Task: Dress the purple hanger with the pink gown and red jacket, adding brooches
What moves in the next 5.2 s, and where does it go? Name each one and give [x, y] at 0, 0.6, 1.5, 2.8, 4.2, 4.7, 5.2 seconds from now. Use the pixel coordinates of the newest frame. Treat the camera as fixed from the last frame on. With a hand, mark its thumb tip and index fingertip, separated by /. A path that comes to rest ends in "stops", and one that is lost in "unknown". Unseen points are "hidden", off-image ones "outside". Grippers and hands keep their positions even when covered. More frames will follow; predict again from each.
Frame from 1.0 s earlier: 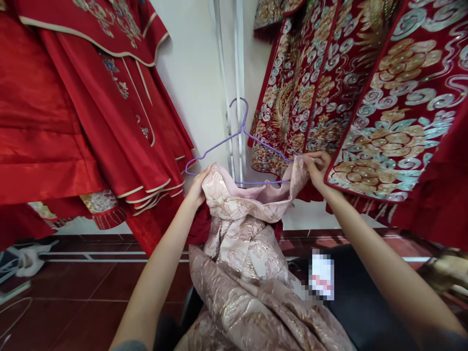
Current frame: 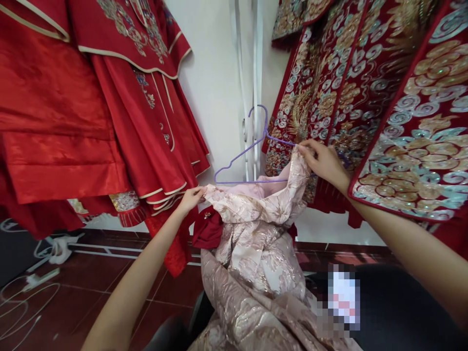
red jacket with flower clasps: [208, 229] [208, 229] [208, 229] [208, 221] [312, 218] [262, 174] [266, 174]
left hand: [210, 188]/[209, 190] [219, 167]/[220, 166] [226, 161]/[225, 162] [198, 201]/[194, 203] [215, 193]/[213, 193] [214, 158]/[211, 160] [213, 179]/[212, 172]
right hand: [299, 148]/[296, 148] [298, 151]/[294, 153] [306, 156]/[300, 153] unknown

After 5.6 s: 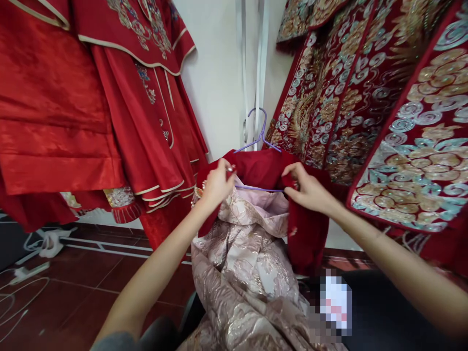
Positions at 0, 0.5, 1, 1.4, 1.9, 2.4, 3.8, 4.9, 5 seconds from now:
red jacket with flower clasps: [262, 174] [265, 200] [263, 202] [261, 203] [262, 203] [262, 204] [259, 197] stops
left hand: [235, 175]/[234, 169] [248, 193]/[245, 185] [248, 195]/[250, 189] [256, 195]/[253, 192] [258, 189]/[255, 188] [257, 190]/[258, 190] [260, 224]/[261, 209] [260, 219]/[262, 209] [262, 218]/[260, 205]
right hand: [287, 188]/[285, 176] [265, 194]/[263, 186] [261, 192]/[256, 187] [262, 191]/[259, 185] [260, 187]/[266, 180] [260, 189]/[264, 179] [256, 225]/[259, 218] [263, 221]/[264, 216] [266, 222]/[267, 216]

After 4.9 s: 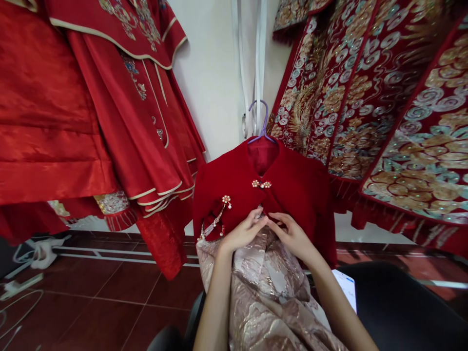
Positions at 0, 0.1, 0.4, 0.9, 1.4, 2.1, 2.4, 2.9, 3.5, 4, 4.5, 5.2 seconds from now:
left hand: [266, 219]/[266, 208] [267, 218]/[264, 204] [272, 221]/[271, 210] [269, 257]/[271, 227] [227, 219]/[228, 209] [229, 213]/[227, 203] [229, 210]/[227, 203] [226, 209]/[227, 204] [217, 215]/[219, 210] [218, 240]/[222, 237] [224, 240]/[230, 235] [220, 238]/[228, 234]
right hand: [269, 222]/[268, 215] [272, 222]/[272, 215] [275, 224]/[274, 212] [277, 229]/[274, 216] [256, 234]/[257, 223] [235, 210]/[232, 205] [234, 210]/[229, 205] [232, 207]/[228, 204] [248, 219]/[243, 215] [260, 237]/[257, 238] [259, 234]/[259, 227] [232, 234]/[231, 232]

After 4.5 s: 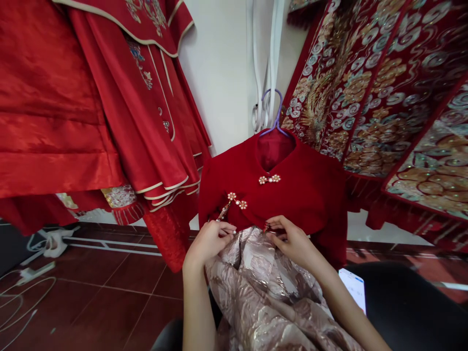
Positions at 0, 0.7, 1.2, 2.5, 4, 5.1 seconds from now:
right hand: [269, 231]/[269, 224] [241, 230]/[240, 228] [244, 233]/[241, 227] [244, 228]/[240, 224] [249, 231]/[246, 223] [247, 234]/[244, 228]

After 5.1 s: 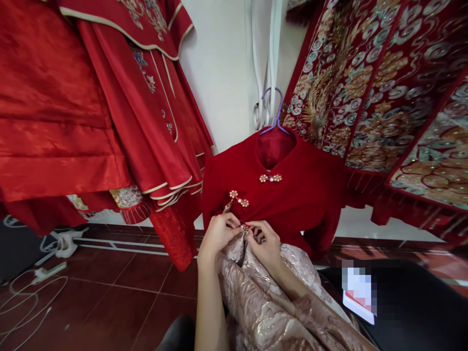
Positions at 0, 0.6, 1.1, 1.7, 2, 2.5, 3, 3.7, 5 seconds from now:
left hand: [243, 229]/[241, 227] [243, 229]/[241, 229] [244, 227]/[241, 222] [242, 232]/[242, 226] [243, 231]/[242, 226] [244, 230]/[242, 227] [244, 224]/[243, 223] [237, 199]/[239, 198] [249, 190]/[254, 195]
right hand: [251, 231]/[247, 225] [250, 233]/[246, 225] [250, 233]/[247, 227] [251, 233]/[249, 231] [250, 232]/[248, 232] [250, 232]/[249, 231] [251, 236]/[249, 223] [260, 240]/[263, 234] [260, 239]/[268, 252]

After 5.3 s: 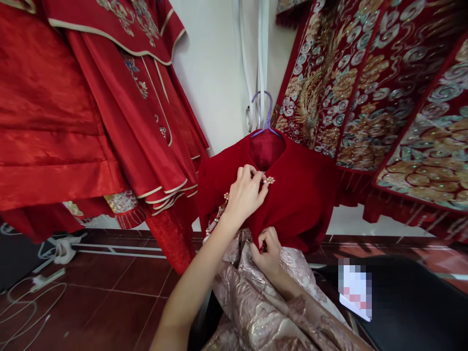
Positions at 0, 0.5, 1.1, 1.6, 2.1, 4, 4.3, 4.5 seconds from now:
pink brocade gown: [260, 294] [260, 294] [260, 294] [260, 294] [260, 294] [268, 264] stops
red jacket with flower clasps: [271, 199] [276, 197] [276, 195] [271, 158] [272, 159] [216, 230] stops
left hand: [269, 183]/[266, 180] [267, 180]/[272, 180] [237, 170]/[241, 147] [211, 180]/[225, 164] [193, 168]/[201, 148] [215, 201]/[212, 210] [228, 198]/[233, 197] [226, 174]/[232, 176]
right hand: [256, 239]/[262, 249] [251, 242]/[255, 238] [270, 170]/[294, 137] [326, 173]/[327, 147] [337, 149]/[328, 136] [350, 194]/[347, 197] [359, 195]/[346, 190] [361, 192]/[346, 182]

